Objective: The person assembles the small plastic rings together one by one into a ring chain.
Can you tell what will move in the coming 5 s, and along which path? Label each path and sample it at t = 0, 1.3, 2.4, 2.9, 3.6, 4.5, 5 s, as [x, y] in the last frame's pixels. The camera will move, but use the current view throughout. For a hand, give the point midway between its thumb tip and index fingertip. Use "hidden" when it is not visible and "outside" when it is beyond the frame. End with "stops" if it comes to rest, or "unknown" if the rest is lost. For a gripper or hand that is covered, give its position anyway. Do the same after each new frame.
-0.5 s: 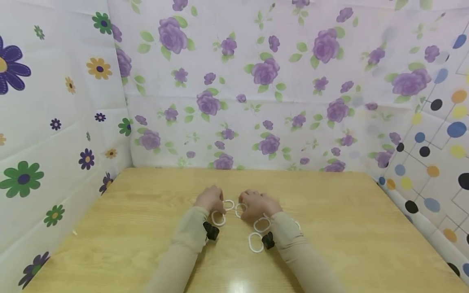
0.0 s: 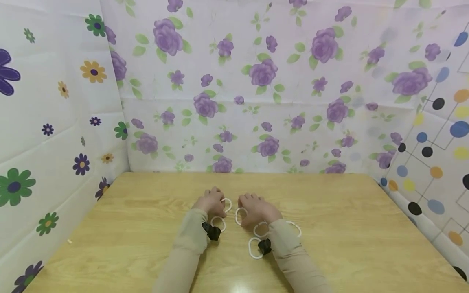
white plastic ring: [226, 205] [227, 208] [235, 206] [236, 205] [232, 196] stops
white plastic ring: [241, 216] [243, 203] [239, 194] [241, 196] [242, 194] [244, 190] [238, 188]
left hand: [222, 209] [227, 204] [228, 202] [230, 200] [232, 195] [234, 194] [230, 190]
right hand: [239, 215] [238, 197] [238, 187] stops

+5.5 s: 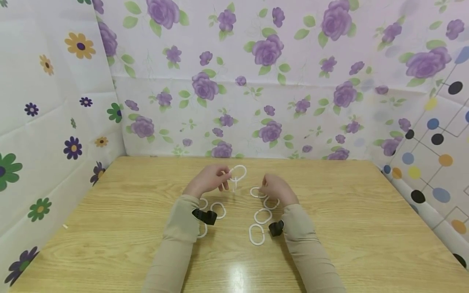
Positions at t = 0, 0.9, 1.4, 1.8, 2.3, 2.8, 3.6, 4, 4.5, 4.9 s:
white plastic ring: [235, 185] [238, 190] [237, 191] [238, 191] [237, 192] [237, 189] [240, 190] [241, 192] [244, 201] [247, 210]
white plastic ring: [237, 173] [236, 179] [236, 183] [235, 181] [235, 180] [236, 180] [239, 183] [240, 185] [240, 191] [243, 200]
white plastic ring: [258, 192] [253, 196] [254, 188] [251, 178] [244, 171] [240, 173] [243, 177] [247, 179] [248, 184] [245, 187]
left hand: [229, 177] [227, 180] [228, 181] [228, 182] [229, 182] [231, 182] [231, 182] [231, 185] [233, 190] [236, 189]
right hand: [258, 187] [257, 190] [255, 186] [253, 177] [246, 172] [244, 177] [247, 174] [246, 171] [244, 174] [240, 178]

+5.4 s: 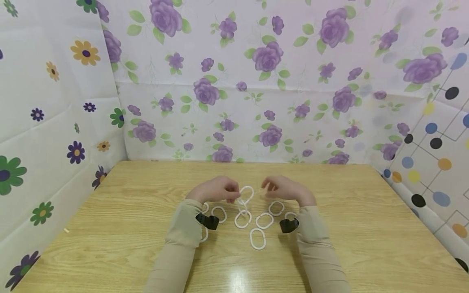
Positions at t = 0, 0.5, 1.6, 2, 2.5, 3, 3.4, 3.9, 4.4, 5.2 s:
white plastic ring: [243, 219] [243, 219] [243, 219] [242, 216] [241, 205] [240, 193] [240, 195] [242, 196] stops
white plastic ring: [242, 208] [240, 208] [239, 207] [241, 203] [242, 192] [241, 182] [242, 183] [243, 184] [243, 185] [242, 193]
white plastic ring: [245, 195] [245, 197] [244, 197] [244, 191] [244, 179] [243, 172] [242, 172] [245, 173] [245, 173] [243, 182]
white plastic ring: [276, 208] [276, 210] [273, 205] [269, 192] [265, 176] [253, 173] [253, 171] [252, 171] [253, 171] [256, 173]
left hand: [236, 196] [235, 197] [234, 196] [234, 192] [235, 184] [234, 176] [234, 175] [236, 176] [235, 177] [234, 184]
right hand: [261, 190] [276, 205] [271, 196] [268, 185] [267, 178] [254, 177] [254, 174] [252, 175] [253, 175] [257, 171]

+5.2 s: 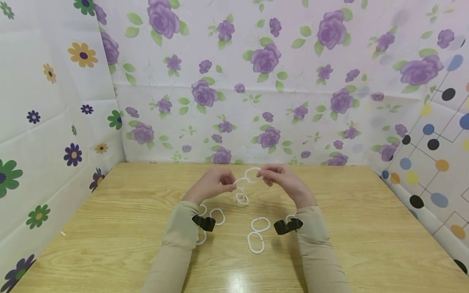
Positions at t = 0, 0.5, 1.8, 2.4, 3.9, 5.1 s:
white plastic ring: [242, 199] [251, 211] [250, 211] [255, 216] [262, 185] [233, 198]
white plastic ring: [240, 195] [251, 207] [241, 211] [244, 214] [252, 194] [232, 190]
white plastic ring: [241, 184] [248, 198] [242, 202] [242, 204] [244, 189] [233, 175]
white plastic ring: [254, 174] [247, 186] [243, 188] [243, 189] [241, 177] [233, 162]
white plastic ring: [217, 216] [217, 216] [217, 216] [217, 216] [217, 216] [230, 221]
left hand: [233, 186] [240, 190] [234, 193] [234, 194] [232, 183] [227, 170]
right hand: [256, 172] [245, 182] [253, 209] [256, 211] [265, 184] [231, 225]

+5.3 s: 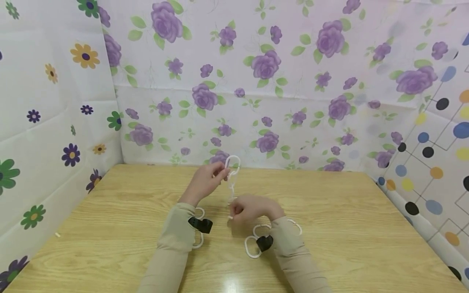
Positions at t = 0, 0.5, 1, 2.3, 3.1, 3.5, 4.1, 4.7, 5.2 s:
white plastic ring: [232, 191] [233, 193] [239, 195] [239, 200] [241, 204] [241, 206] [239, 210] stops
white plastic ring: [232, 178] [232, 180] [236, 182] [239, 188] [241, 193] [243, 199] [247, 212] stops
white plastic ring: [232, 164] [233, 166] [237, 170] [241, 174] [241, 180] [241, 189] [241, 202] [237, 204] [235, 203]
white plastic ring: [233, 214] [250, 178] [251, 167] [249, 171] [250, 168] [250, 175] [241, 191] [238, 194] [236, 192]
left hand: [226, 172] [227, 173] [231, 176] [232, 181] [233, 185] [233, 192] [236, 190] [231, 193] [230, 191]
right hand: [234, 217] [254, 180] [255, 170] [252, 171] [253, 170] [253, 171] [243, 188] [251, 203] [259, 220]

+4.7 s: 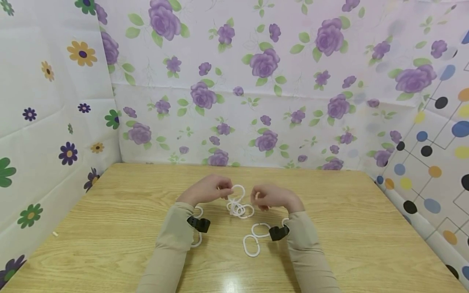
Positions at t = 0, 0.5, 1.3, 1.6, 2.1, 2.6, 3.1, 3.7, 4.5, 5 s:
white plastic ring: [237, 193] [235, 191] [235, 188] [234, 187] [235, 186] [236, 181] [237, 183] [236, 184] [238, 188] [236, 193]
white plastic ring: [261, 230] [260, 226] [250, 198] [247, 196] [241, 192] [240, 189] [238, 189] [238, 190] [242, 183] [245, 182]
left hand: [230, 192] [229, 190] [228, 187] [227, 186] [228, 185] [230, 182] [232, 185] [231, 186] [230, 189] [229, 193]
right hand: [249, 202] [258, 219] [248, 192] [246, 189] [244, 189] [241, 186] [240, 185] [239, 187] [244, 180] [247, 176]

